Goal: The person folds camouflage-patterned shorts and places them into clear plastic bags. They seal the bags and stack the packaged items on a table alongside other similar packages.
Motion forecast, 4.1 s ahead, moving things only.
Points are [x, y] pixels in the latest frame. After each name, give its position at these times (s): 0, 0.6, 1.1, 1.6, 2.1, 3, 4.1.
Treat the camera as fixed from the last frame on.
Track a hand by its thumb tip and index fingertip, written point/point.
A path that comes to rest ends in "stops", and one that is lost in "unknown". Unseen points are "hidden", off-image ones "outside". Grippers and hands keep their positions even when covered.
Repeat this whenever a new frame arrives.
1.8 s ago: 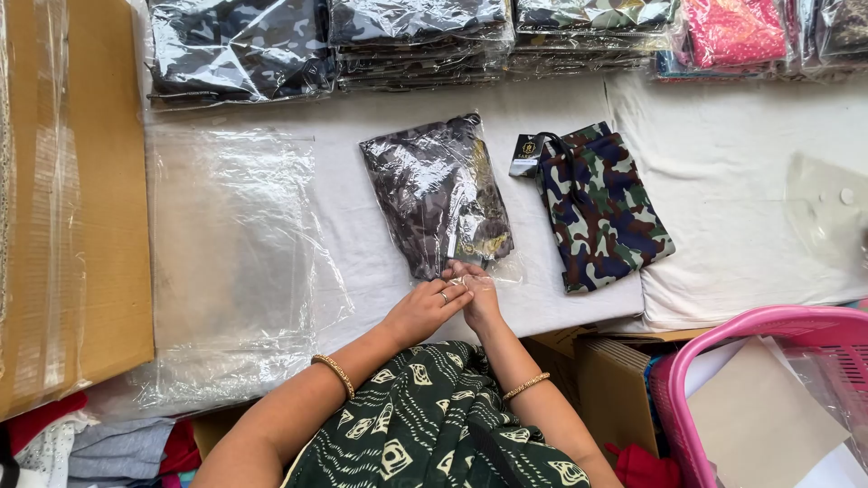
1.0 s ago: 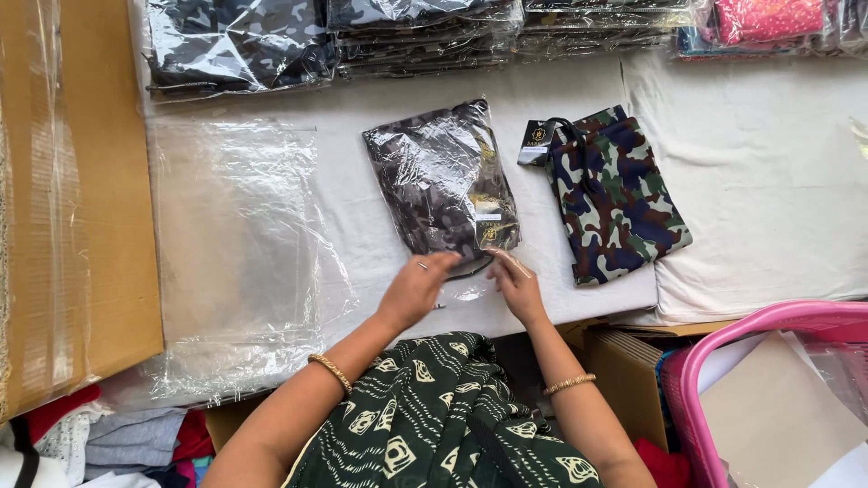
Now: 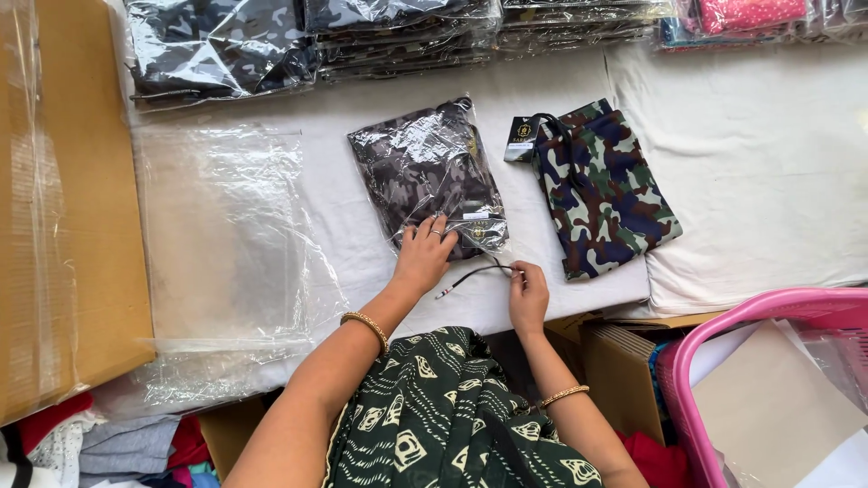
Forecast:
left hand: [446, 263]/[452, 234] [444, 244]/[445, 233] [442, 243]/[445, 234] [443, 243]/[445, 233] [441, 243]/[443, 232] [445, 250]/[447, 233] [443, 281]/[467, 270]
right hand: [515, 272]/[516, 266] [473, 272]/[479, 254] [448, 271]/[471, 260] [468, 255]/[467, 243] [467, 253]/[462, 248] [467, 253]/[468, 245] [450, 267]/[452, 248]

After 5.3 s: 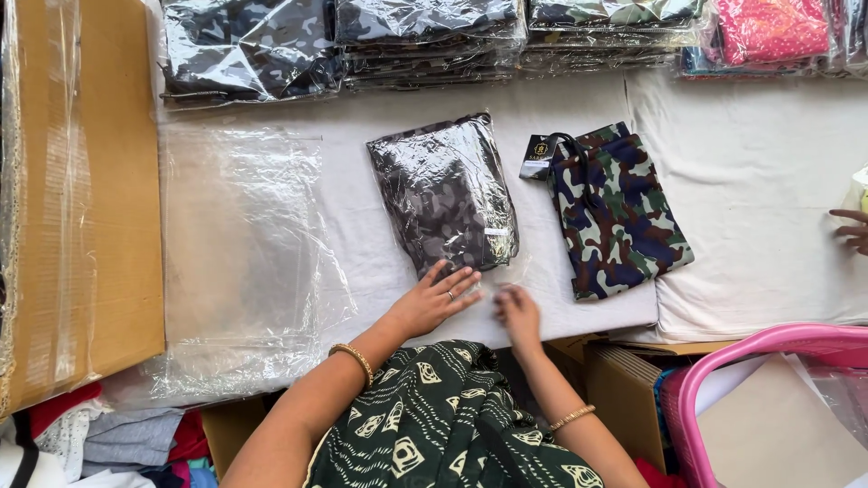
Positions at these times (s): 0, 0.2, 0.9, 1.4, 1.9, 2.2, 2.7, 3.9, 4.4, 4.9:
grey camouflage shorts in clear plastic bag: [443, 195] [443, 197] [440, 201] [445, 198] [450, 194] [446, 204] [448, 198] [440, 204] [442, 209] [446, 216]
left hand: [450, 304]/[482, 292] [457, 318]/[475, 286] [439, 296]/[439, 270] [465, 280]/[468, 269] [490, 270]/[491, 253] [386, 217]/[370, 213] [408, 215]/[403, 215] [417, 237]/[406, 233] [389, 255]/[404, 256] [414, 257]/[413, 260]
right hand: [503, 294]/[500, 287] [552, 273]/[550, 263] [500, 233]/[500, 210] [482, 308]/[473, 292] [463, 181]/[456, 142] [449, 167]/[462, 150] [430, 158]/[447, 123] [475, 246]/[491, 214] [450, 295]/[449, 257] [443, 325]/[425, 298]

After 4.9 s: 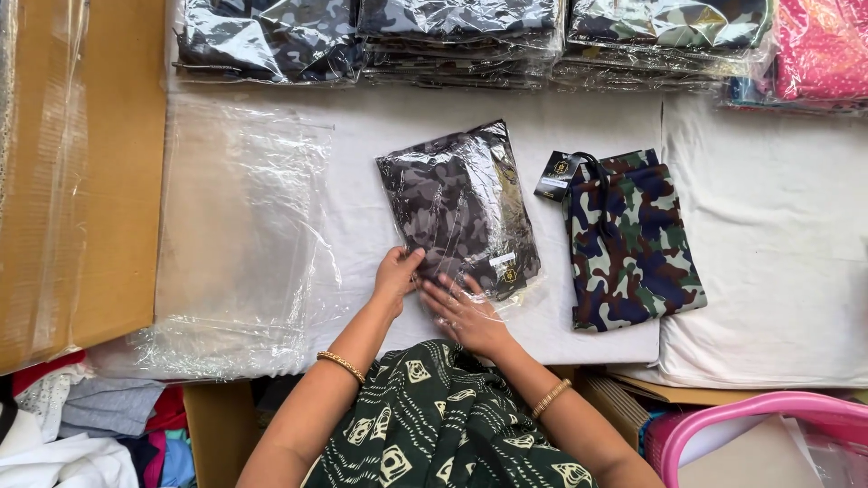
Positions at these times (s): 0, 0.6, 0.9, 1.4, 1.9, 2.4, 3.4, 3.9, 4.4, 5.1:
left hand: [419, 250]/[418, 252] [420, 255]/[417, 255] [449, 279]/[430, 265] [442, 268]/[424, 236] [522, 296]/[519, 259] [435, 286]/[437, 229] [428, 253]/[442, 236] [436, 269]/[437, 261] [438, 278]/[441, 264] [437, 263]/[434, 252]
right hand: [438, 324]/[424, 294] [503, 285]/[498, 272] [502, 313]/[497, 289] [466, 292]/[469, 253] [467, 292]/[460, 277] [522, 266]/[540, 246] [422, 308]/[424, 290] [450, 269]/[453, 266] [453, 259]/[453, 256] [467, 280]/[478, 273]

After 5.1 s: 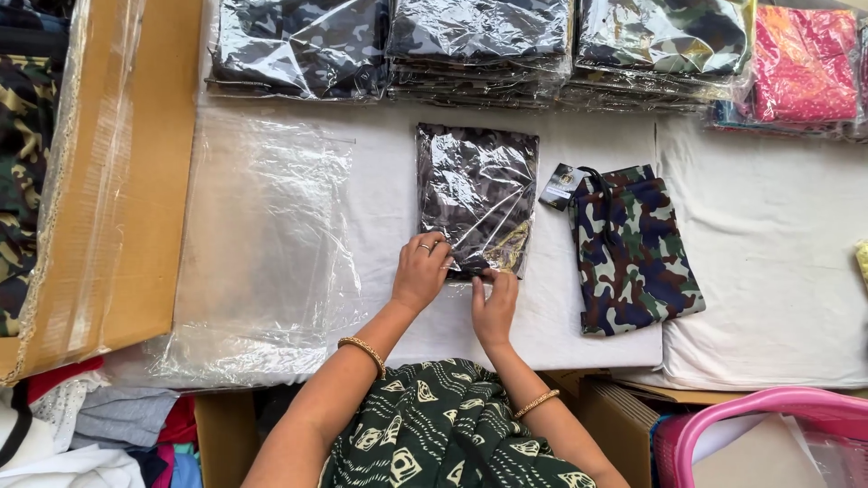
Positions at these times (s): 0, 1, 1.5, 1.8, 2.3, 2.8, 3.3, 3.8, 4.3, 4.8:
left hand: [450, 261]/[448, 250] [440, 273]/[441, 263] [432, 286]/[442, 279] [448, 275]/[460, 262] [461, 259]/[463, 251] [446, 245]/[440, 232] [403, 146]/[387, 141] [406, 155]/[392, 161] [404, 156]/[396, 167] [393, 160]/[380, 155]
right hand: [478, 277]/[489, 270] [458, 261]/[463, 230] [489, 301]/[501, 270] [462, 248]/[472, 218] [472, 264]/[477, 238] [416, 187]/[416, 158] [410, 193]/[404, 165] [439, 189]/[450, 157] [414, 212]/[409, 178] [416, 217]/[417, 193]

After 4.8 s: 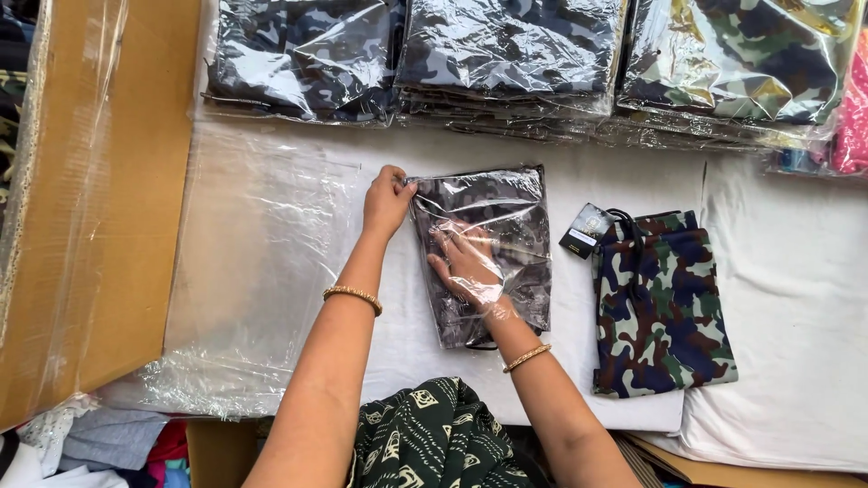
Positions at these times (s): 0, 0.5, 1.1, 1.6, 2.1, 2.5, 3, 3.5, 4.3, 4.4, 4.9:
grey camouflage shorts in clear plastic bag: [484, 253] [483, 254] [483, 252] [488, 251] [485, 246] [488, 250] [487, 248] [498, 253] [501, 273] [504, 273] [498, 260]
left hand: [413, 187]/[400, 179] [409, 184]/[400, 180] [416, 179]/[400, 182] [411, 187]/[412, 176] [422, 201]/[423, 173] [426, 203]/[425, 173] [465, 290]/[445, 245] [446, 376]/[460, 344] [432, 369]/[436, 364] [429, 367]/[431, 366] [436, 314]/[430, 315]
right hand: [432, 258]/[435, 231] [428, 225]/[435, 219] [418, 234]/[422, 206] [414, 229]/[413, 201] [476, 209]/[503, 177] [482, 224]/[511, 192] [501, 330]/[515, 299] [561, 376]/[559, 357] [544, 374]/[539, 366] [549, 367]/[544, 359] [542, 319]/[548, 324]

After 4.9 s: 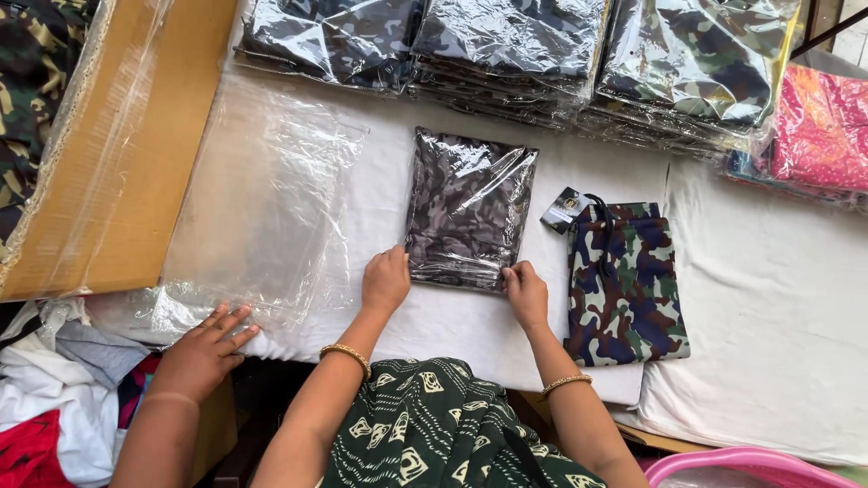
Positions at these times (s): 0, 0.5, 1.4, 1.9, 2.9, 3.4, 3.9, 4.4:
grey camouflage shorts in clear plastic bag: [468, 210] [470, 212] [473, 205] [470, 201] [485, 188] [447, 208] outside outside
left hand: [408, 256]/[402, 257] [474, 257]/[467, 218] [466, 244]/[466, 208] [464, 238]/[463, 202] [366, 180]/[350, 151] [377, 224]/[388, 185] outside [315, 31]/[258, 2]
right hand: [505, 270]/[511, 276] [504, 268]/[511, 277] [471, 237]/[480, 207] [470, 273]/[474, 255] [556, 214]/[560, 202] [502, 217]/[507, 209] outside [418, 9]/[446, 10]

